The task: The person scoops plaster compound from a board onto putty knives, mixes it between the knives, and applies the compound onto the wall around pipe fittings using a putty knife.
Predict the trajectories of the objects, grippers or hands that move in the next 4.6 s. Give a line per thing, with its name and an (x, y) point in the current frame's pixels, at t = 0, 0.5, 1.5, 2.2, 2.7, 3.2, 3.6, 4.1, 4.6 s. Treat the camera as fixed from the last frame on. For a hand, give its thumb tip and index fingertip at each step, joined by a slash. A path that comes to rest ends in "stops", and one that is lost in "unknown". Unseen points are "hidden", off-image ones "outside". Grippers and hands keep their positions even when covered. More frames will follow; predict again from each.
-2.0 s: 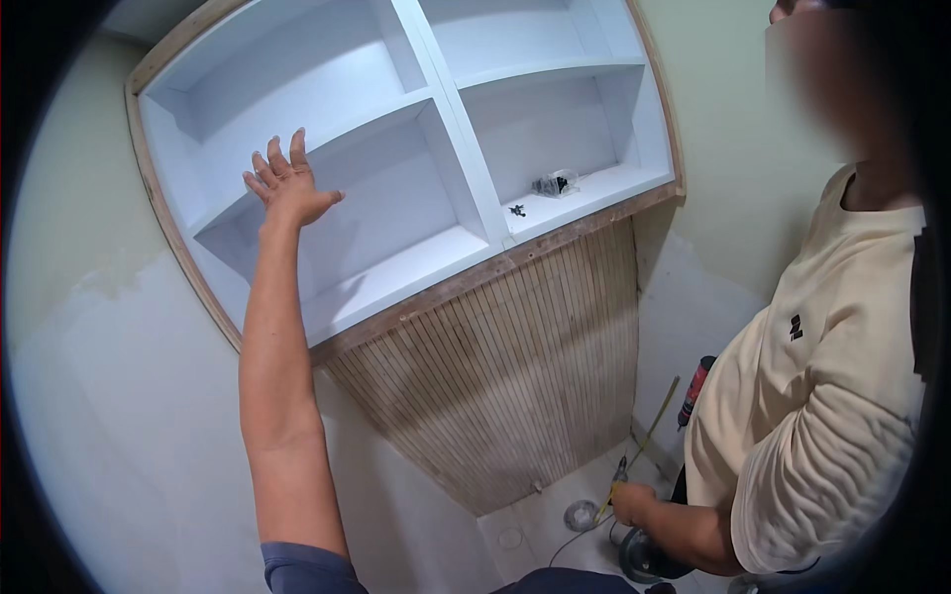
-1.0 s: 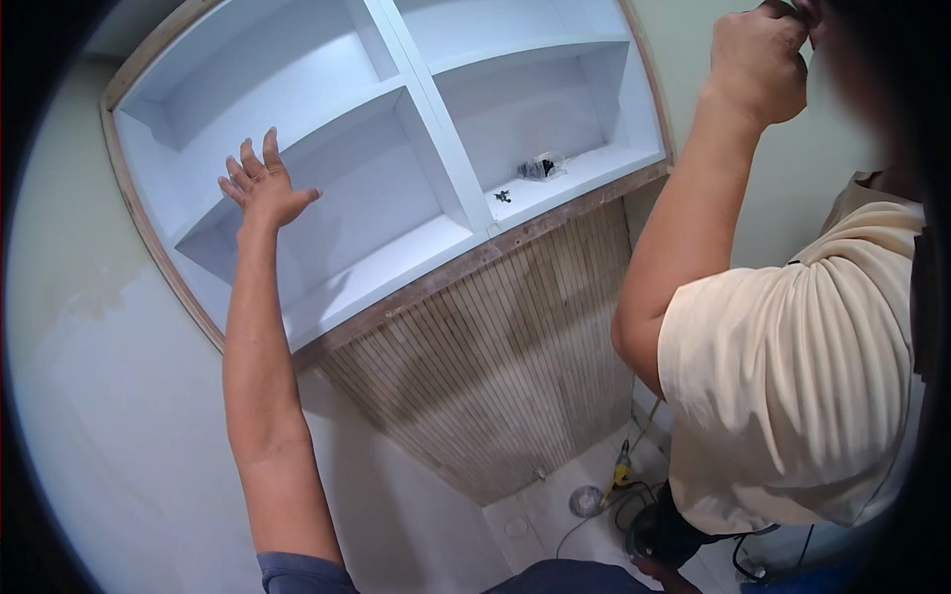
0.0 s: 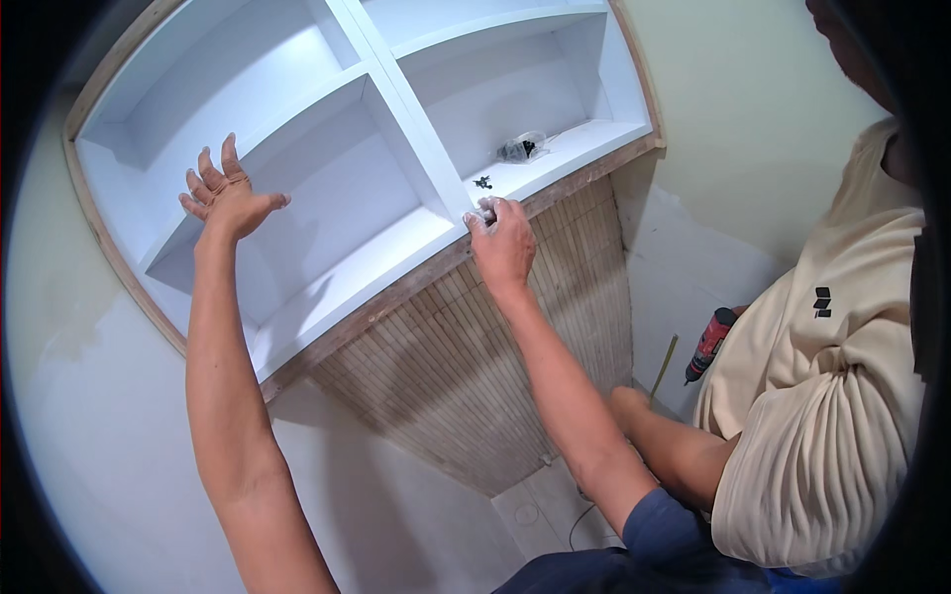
right hand: (472, 214)/(482, 206) (469, 208)/(483, 209) (389, 204)/(406, 149) (334, 140)/(357, 76) (550, 530)/(544, 512) outside outside outside outside

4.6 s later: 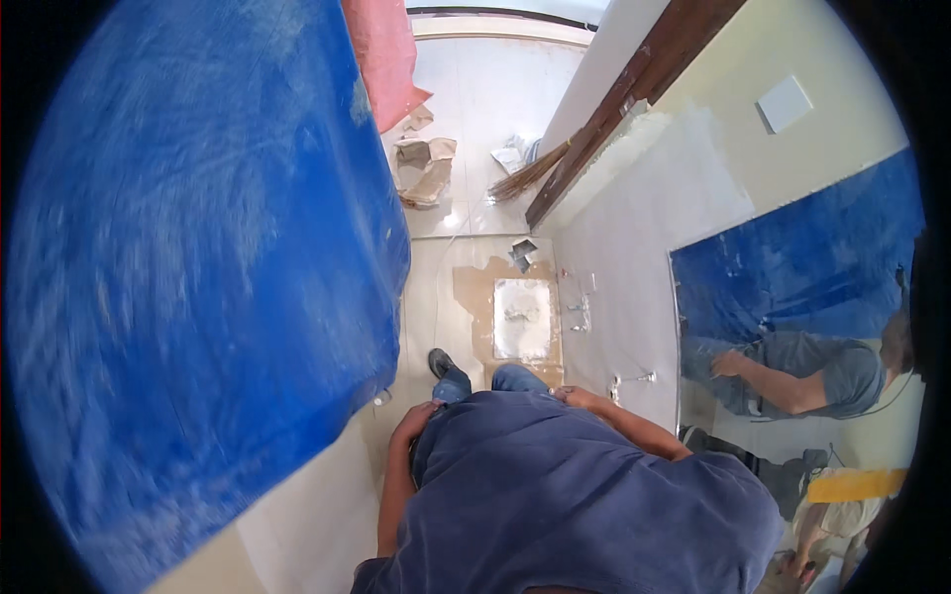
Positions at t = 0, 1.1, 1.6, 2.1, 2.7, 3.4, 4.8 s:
left hand: (435, 396)/(442, 400) (408, 174)/(420, 182) (430, 112)/(431, 118) (419, 79)/(418, 89) (413, 61)/(414, 66) (370, 95)/(376, 104) (381, 92)/(383, 103)
right hand: (551, 394)/(551, 388) (600, 55)/(593, 38) (546, 133)/(548, 135) (503, 101)/(503, 107) (487, 81)/(487, 88) (470, 59)/(471, 66) (474, 86)/(474, 88)

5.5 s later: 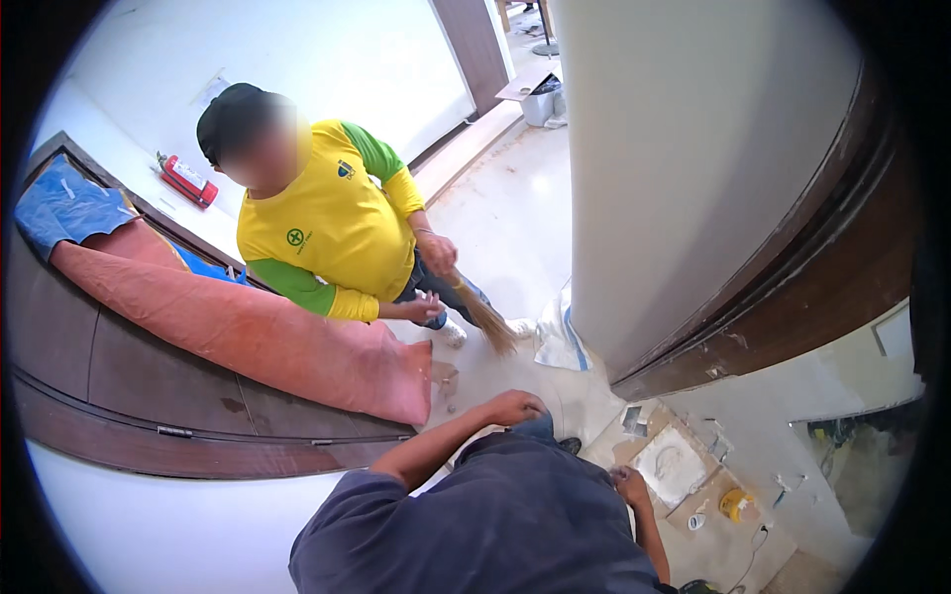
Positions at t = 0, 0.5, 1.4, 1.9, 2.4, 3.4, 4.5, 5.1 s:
left hand: (536, 414)/(540, 409) (552, 419)/(544, 421) (537, 407)/(537, 414) (521, 407)/(522, 415) (519, 411)/(519, 417) (508, 421)/(513, 415) (587, 489)/(586, 486) (605, 508)/(605, 508)
right hand: (611, 472)/(613, 469) (605, 501)/(606, 500) (615, 489)/(616, 490) (615, 497)/(615, 498) (664, 495)/(661, 495) (567, 482)/(569, 479) (634, 550)/(630, 548) (666, 558)/(657, 557)

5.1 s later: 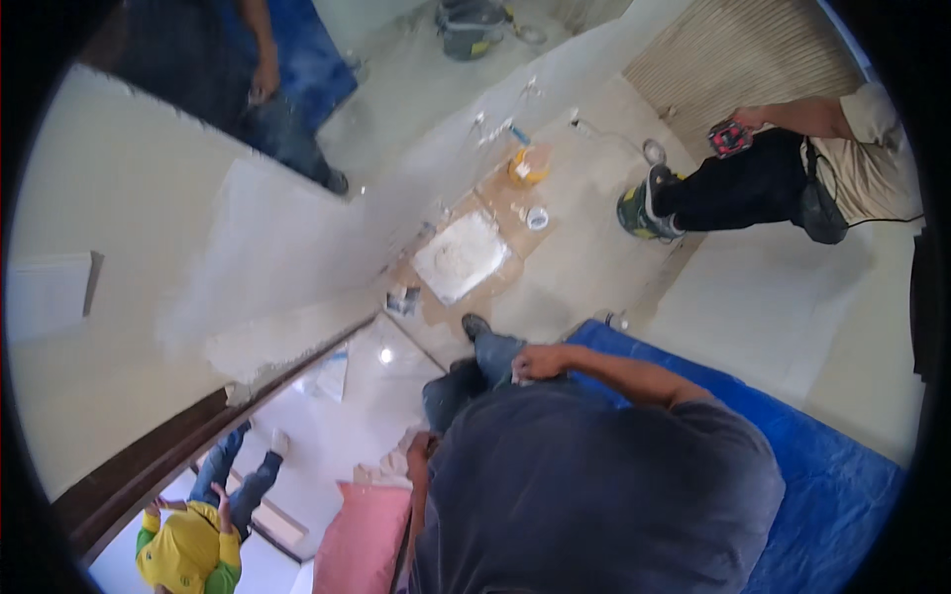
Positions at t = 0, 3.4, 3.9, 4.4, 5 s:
wide dark putty knife: (395, 301) (383, 297) (377, 321) (357, 347) (336, 360)
plaster-smeared putty knife: (410, 297) (406, 313) (406, 335) (414, 324) (451, 267)
left hand: (433, 443)/(435, 439) (264, 345)/(258, 354) (360, 323)/(343, 316) (347, 348)/(347, 342) (335, 361)/(323, 354)
right hand: (513, 376)/(513, 379) (399, 304)/(393, 295) (397, 325)/(395, 317) (412, 316)/(409, 308) (454, 269)/(446, 253)

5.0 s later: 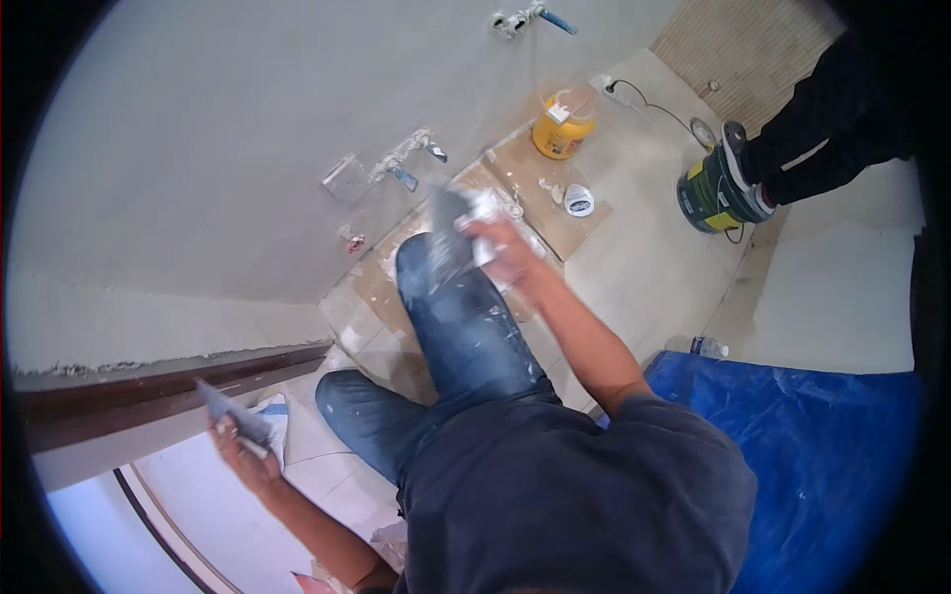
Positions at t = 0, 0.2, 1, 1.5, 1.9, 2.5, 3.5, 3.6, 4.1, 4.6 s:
wide dark putty knife: (235, 416) (146, 415) (122, 380) (123, 369) (124, 369) (125, 366) (129, 363) stops
plaster-smeared putty knife: (456, 233) (523, 241) (489, 245) (478, 276) (492, 264) (466, 252) (482, 242) (480, 249) (484, 275) (484, 253)
left hand: (221, 416)/(210, 401) (137, 411)/(118, 421) (105, 383)/(95, 398) (109, 373)/(100, 390) (105, 370)/(95, 391) (111, 371)/(99, 392) (112, 364)/(100, 388) (113, 368)/(100, 393) (113, 364)/(102, 390) (117, 362)/(102, 390)
right hand: (463, 223)/(446, 196) (529, 243)/(529, 235) (503, 246)/(492, 244) (492, 290)/(478, 289) (501, 276)/(494, 278) (476, 261)/(464, 268) (490, 235)/(486, 232) (486, 244)/(482, 238) (485, 264)/(484, 267) (491, 246)/(489, 248)

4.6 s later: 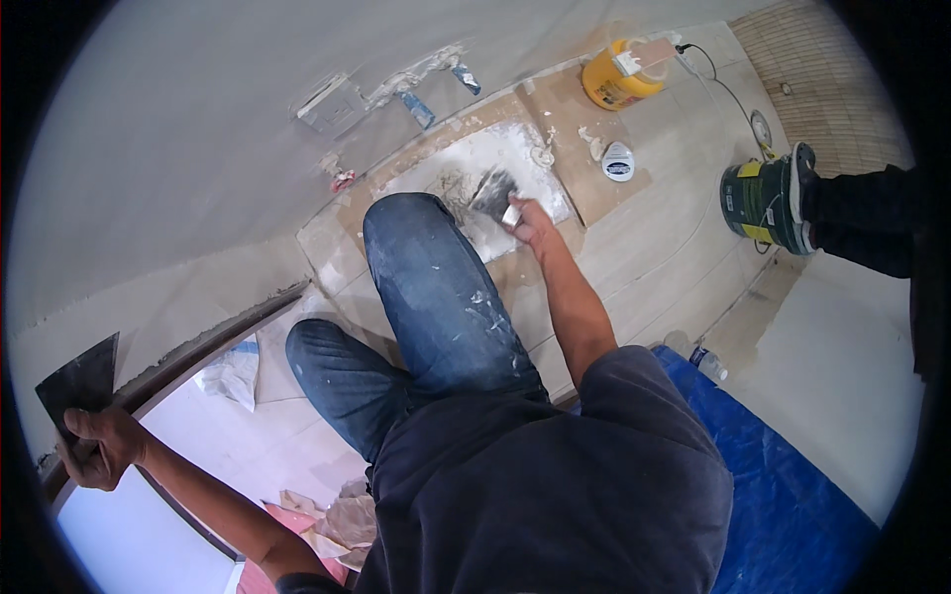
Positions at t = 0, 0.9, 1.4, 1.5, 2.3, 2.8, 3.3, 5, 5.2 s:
wide dark putty knife: (80, 386) (80, 390) (80, 391) (80, 391) (81, 387) (77, 392) (77, 396) hidden (200, 339)
plaster-smeared putty knife: (495, 198) (494, 175) (515, 180) (533, 187) (485, 211) (476, 209) (504, 156) (532, 185) (519, 205)
right hand: (505, 191)/(501, 192) (505, 181)/(501, 181) (528, 180)/(524, 175) (538, 186)/(538, 180) (490, 199)/(487, 197) (492, 210)/(480, 195) (516, 160)/(500, 149) (536, 184)/(532, 172) (540, 222)/(527, 194)

